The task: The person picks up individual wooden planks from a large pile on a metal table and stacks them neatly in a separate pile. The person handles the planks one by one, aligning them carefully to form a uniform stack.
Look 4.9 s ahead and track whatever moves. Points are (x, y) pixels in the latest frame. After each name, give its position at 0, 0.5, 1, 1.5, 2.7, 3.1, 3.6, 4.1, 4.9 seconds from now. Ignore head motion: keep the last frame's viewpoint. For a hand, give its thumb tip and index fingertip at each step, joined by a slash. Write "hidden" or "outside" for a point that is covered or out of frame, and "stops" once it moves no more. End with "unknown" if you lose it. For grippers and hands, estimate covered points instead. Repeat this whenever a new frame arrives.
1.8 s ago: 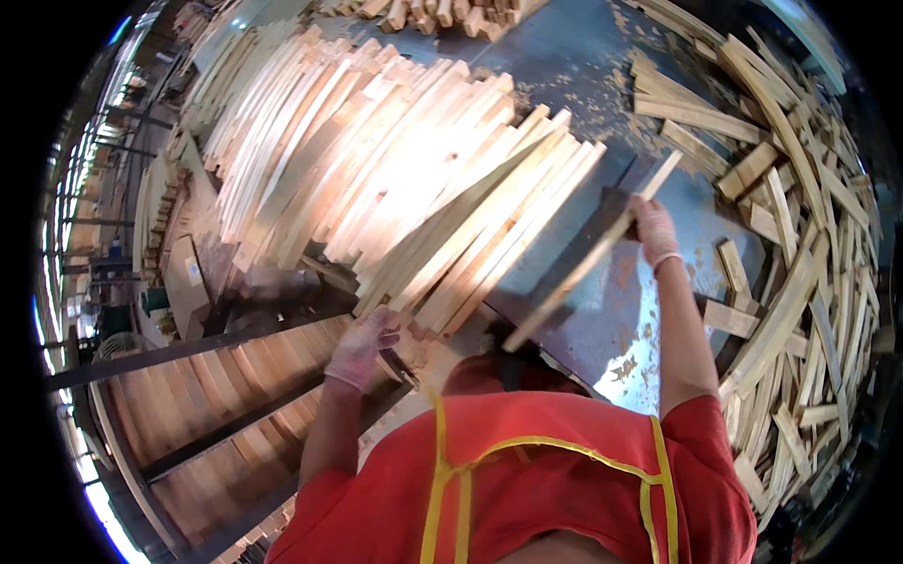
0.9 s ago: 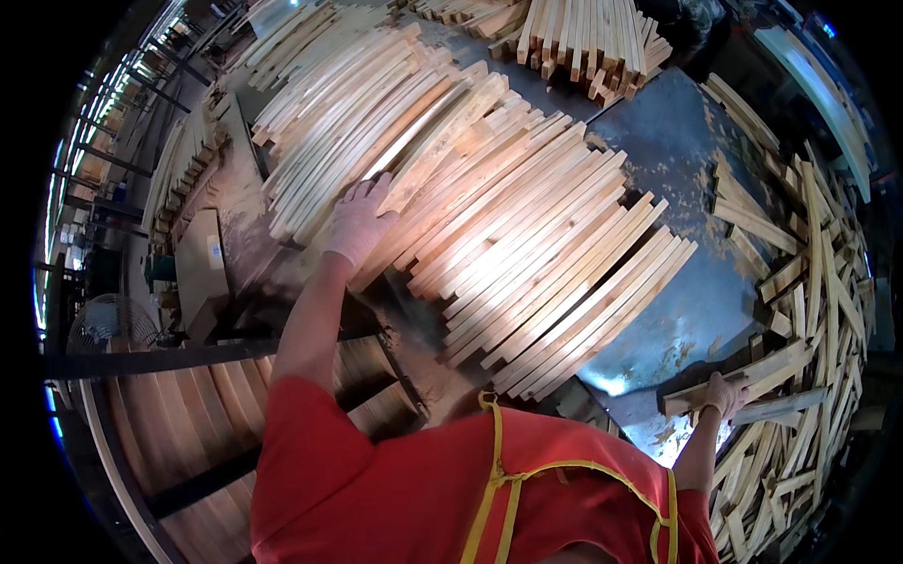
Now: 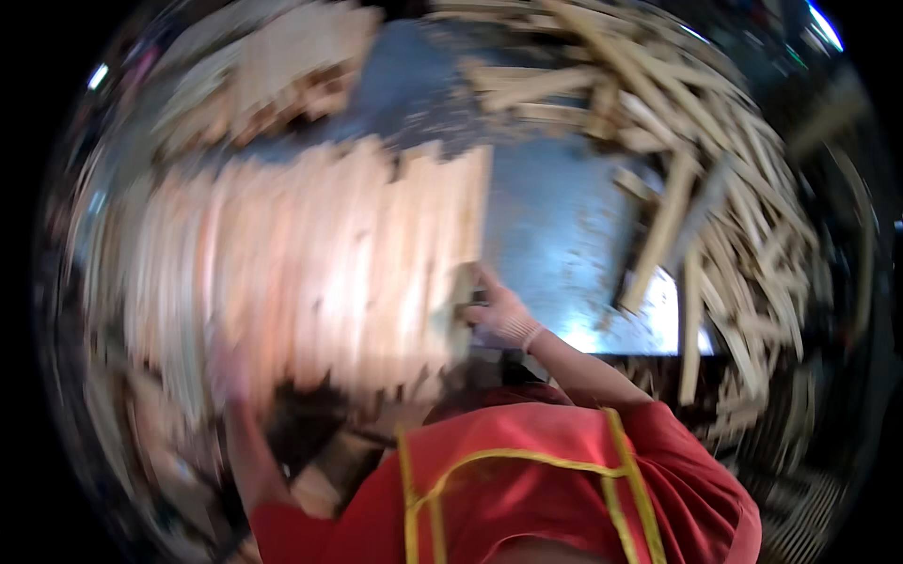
narrow wooden plank: (474, 261) (529, 239) (529, 239) hidden hidden hidden hidden hidden hidden
tan wooden plank: (660, 230) (697, 224) (723, 205) (546, 278) hidden hidden hidden hidden hidden
greyish wooden plank: (701, 211) (701, 211) (701, 211) (701, 211) (673, 211) (586, 250) (471, 278) (471, 278) hidden
pair of wooden planks: hidden hidden hidden (742, 292) (744, 295) (672, 282) (556, 279) (550, 255) (503, 264)
long wooden plank: (691, 317) (691, 317) (691, 317) (691, 317) (691, 317) (691, 317) (691, 317) (679, 313) (529, 294)
left hand: (244, 334)/(218, 311) (436, 320)/(425, 274) (512, 344)/(504, 299) (492, 338)/(471, 293) (636, 260)/(633, 216) (574, 357)/(562, 338) (527, 359)/(511, 331) (552, 351)/(532, 307) (517, 347)/(493, 305)
right hand: (476, 308)/(489, 263) (650, 254)/(667, 230) (681, 221)/(707, 219) (488, 316)/(498, 296) (731, 308)/(734, 289) (660, 302)/(658, 280) (555, 293)/(552, 274) (675, 334)/(693, 309) (549, 317)/(545, 302)

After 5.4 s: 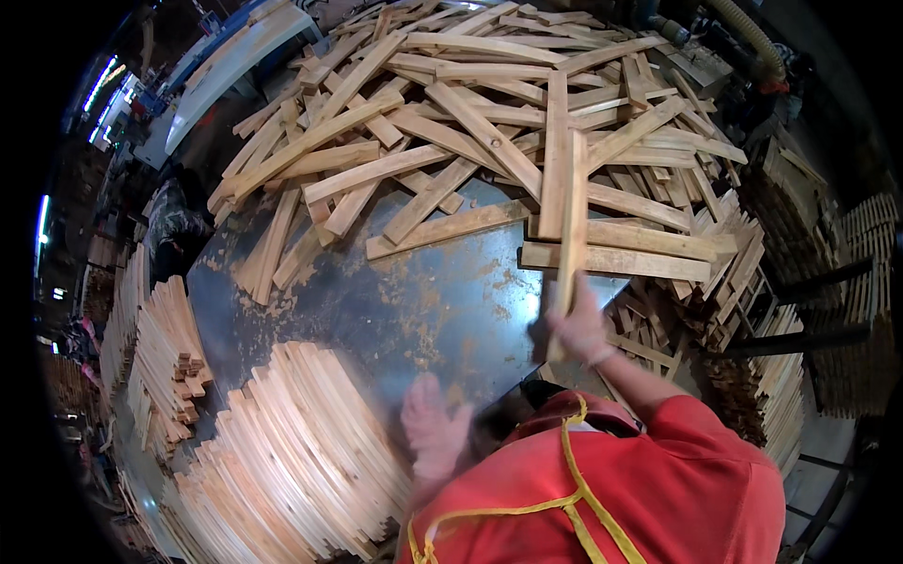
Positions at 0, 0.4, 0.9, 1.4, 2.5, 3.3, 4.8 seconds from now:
light wooden plank: (571, 233) (505, 310) (354, 395) (367, 409) (367, 409) hidden hidden
small bunch of planks: (553, 155) (536, 170) (467, 254) (421, 346) (411, 396) (400, 428) hidden
yellowish wooden plank: (642, 240) (642, 240) (642, 240) (581, 302) (438, 356) (426, 385) hidden
pale flat wooden plank: (621, 261) (621, 261) (621, 261) (621, 261) (621, 261) (465, 307) hidden
large bundle of aligned planks: hidden hidden hidden hidden hidden (368, 443) (235, 379)
left hand: (465, 412)/(424, 379) (487, 383)/(454, 351) (401, 444)/(364, 434) (461, 420)/(411, 401) (440, 445)/(439, 431) (388, 509)/(364, 526) (279, 450)/(258, 444)
right hand: (550, 312)/(570, 274) (539, 166)/(564, 148) (459, 264)/(472, 207) (468, 406)/(449, 366) (417, 351)/(418, 329) (456, 298)/(468, 297) (262, 327)/(263, 309)

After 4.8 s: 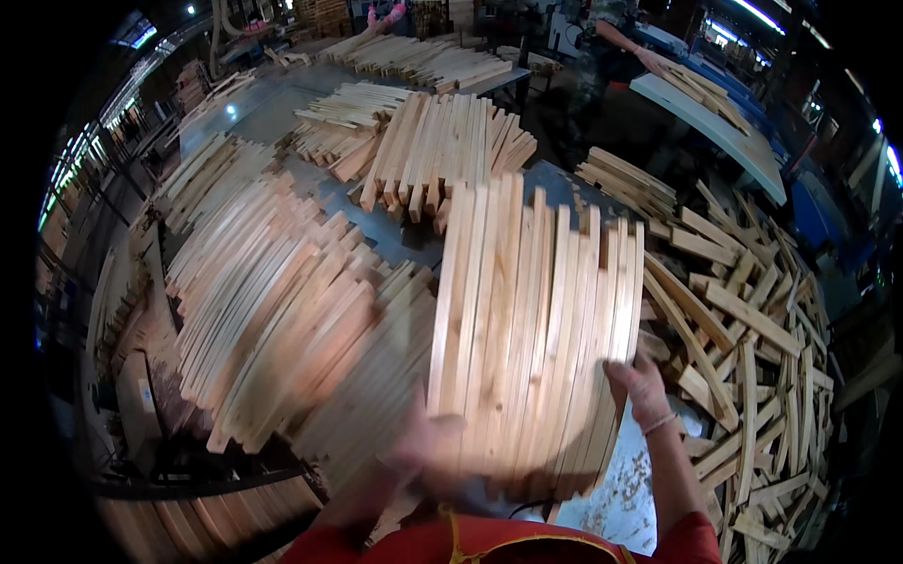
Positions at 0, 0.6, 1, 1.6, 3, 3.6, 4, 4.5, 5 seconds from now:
large bundle of aligned planks: (536, 338) (439, 153) (431, 141) stops
thick wooden plank: hidden hidden (682, 329) (609, 388) (485, 423) hidden hidden hidden hidden
long yellowish plank: (717, 328) (717, 328) (717, 328) (690, 296) (503, 437) hidden hidden hidden hidden
loose bunch of planks: hidden hidden hidden (722, 423) (721, 454) (726, 453) (668, 482) (597, 487) (597, 487)
slim wooden plank: hidden hidden hidden hidden hidden (724, 472) (671, 490) (518, 473) (488, 459)
left hand: (464, 419)/(439, 368) (378, 156)/(380, 160) (443, 317)/(446, 276) (582, 417)/(589, 414) (543, 493)/(560, 457) (665, 451)/(664, 415) (568, 527)/(564, 501) (445, 519)/(426, 489) (518, 514)/(508, 476)
right hand: (611, 365)/(613, 343) (515, 142)/(510, 138) (653, 322)/(663, 311) (680, 338)/(697, 310) (715, 426)/(734, 417) (720, 467)/(713, 468) (641, 503)/(647, 485) (501, 479)/(520, 463) (632, 452)/(660, 439)

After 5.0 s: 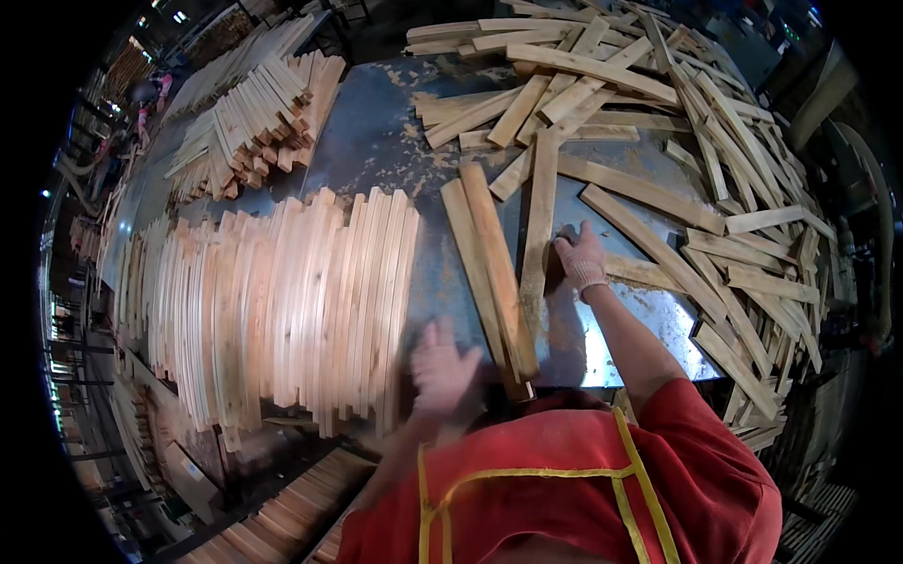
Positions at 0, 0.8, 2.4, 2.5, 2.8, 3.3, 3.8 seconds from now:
loose bunch of planks: (491, 275) (448, 326) hidden hidden hidden hidden hidden
golden wooden plank: hidden (626, 244) (491, 306) (481, 308) (446, 323) hidden hidden
bundle of aligned planks: hidden hidden (396, 308) (396, 308) (396, 308) (424, 306) (415, 295)
left hand: (470, 351)/(435, 317) (439, 367)/(434, 337) (448, 389)/(412, 367) (429, 395)/(391, 376) (328, 422)/(301, 425) (385, 432)/(393, 429) (397, 376)/(366, 349)
right hand: (549, 240)/(575, 216) (471, 324)/(471, 321) (509, 355)/(513, 319) (482, 363)/(493, 323) (520, 312)/(529, 270) (484, 313)/(501, 298) (479, 317)/(480, 304)

